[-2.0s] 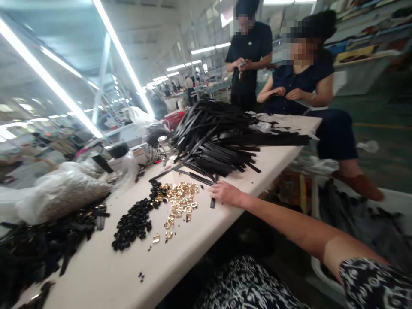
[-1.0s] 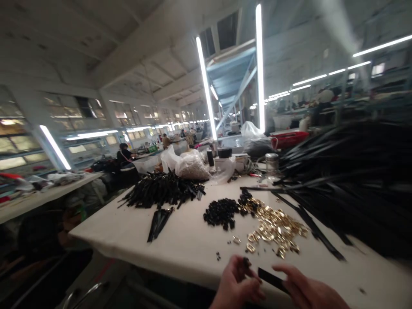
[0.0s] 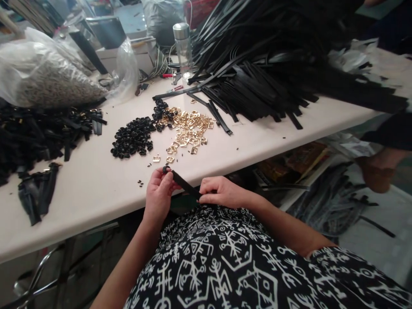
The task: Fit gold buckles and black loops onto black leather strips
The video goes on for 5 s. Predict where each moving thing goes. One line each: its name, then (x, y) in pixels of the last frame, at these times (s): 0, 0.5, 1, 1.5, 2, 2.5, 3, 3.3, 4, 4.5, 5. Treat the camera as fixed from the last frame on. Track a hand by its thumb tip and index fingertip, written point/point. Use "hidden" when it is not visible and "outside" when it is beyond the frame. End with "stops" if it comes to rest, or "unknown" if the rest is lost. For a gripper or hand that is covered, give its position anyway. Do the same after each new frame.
black leather strip: (187, 186) (220, 174) (208, 193) (206, 197) (210, 190) (203, 195) (200, 194) (200, 194) (201, 194) (199, 198) (200, 203)
small black loop: (166, 170) (185, 177) (189, 184) (193, 187) (185, 189) (189, 185) (187, 186) (189, 185) (196, 193) hidden hidden
left hand: (171, 174)/(168, 173) (194, 185)/(186, 179) (198, 192)/(190, 185) (202, 200)/(197, 190) (196, 198)/(190, 193) (198, 193)/(191, 188) (195, 192)/(189, 187) (193, 190)/(191, 186) (193, 195)/(192, 190) (202, 205)/(204, 200) (195, 209)/(199, 209)
right hand: (200, 200)/(203, 201) (221, 168)/(220, 167) (204, 198)/(203, 190) (208, 199)/(209, 201) (211, 194)/(212, 195) (201, 199)/(199, 193) (202, 200)/(200, 193) (203, 197)/(202, 195) (202, 196)/(204, 202) (202, 197)/(195, 198) (200, 209)/(199, 209)

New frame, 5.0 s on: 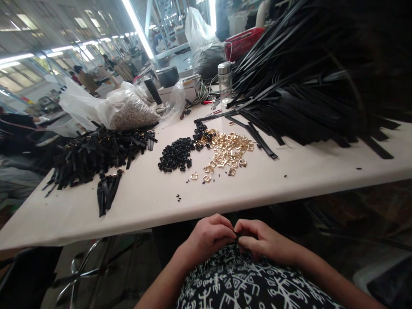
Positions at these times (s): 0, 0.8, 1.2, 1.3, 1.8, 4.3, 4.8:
black leather strip: (239, 234) (246, 235) (250, 223) (240, 215) (235, 200) hidden hidden
gold buckle: (194, 177) (196, 176) (203, 180) (206, 183) (222, 190) hidden hidden
left hand: (234, 240)/(238, 242) (197, 178)/(193, 177) (203, 176)/(200, 178) (205, 178)/(202, 179) (220, 195)/(218, 193) unknown
right hand: (239, 242)/(237, 242) (242, 242)/(243, 247) (244, 227)/(246, 233) (239, 220)/(241, 226) (230, 200)/(231, 207) unknown

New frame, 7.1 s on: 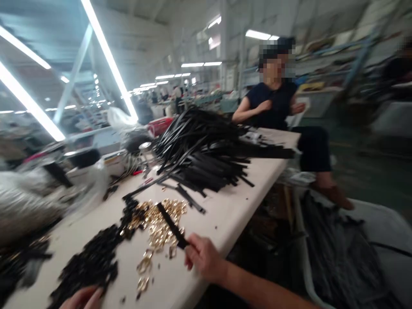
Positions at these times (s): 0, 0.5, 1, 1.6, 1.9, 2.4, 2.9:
black leather strip: (175, 230) (168, 243) (158, 259) (150, 265) (147, 270) (143, 283) (143, 281)
small black loop: (180, 238) (173, 252) (164, 270) (153, 269) (152, 276) (148, 287) (145, 283)

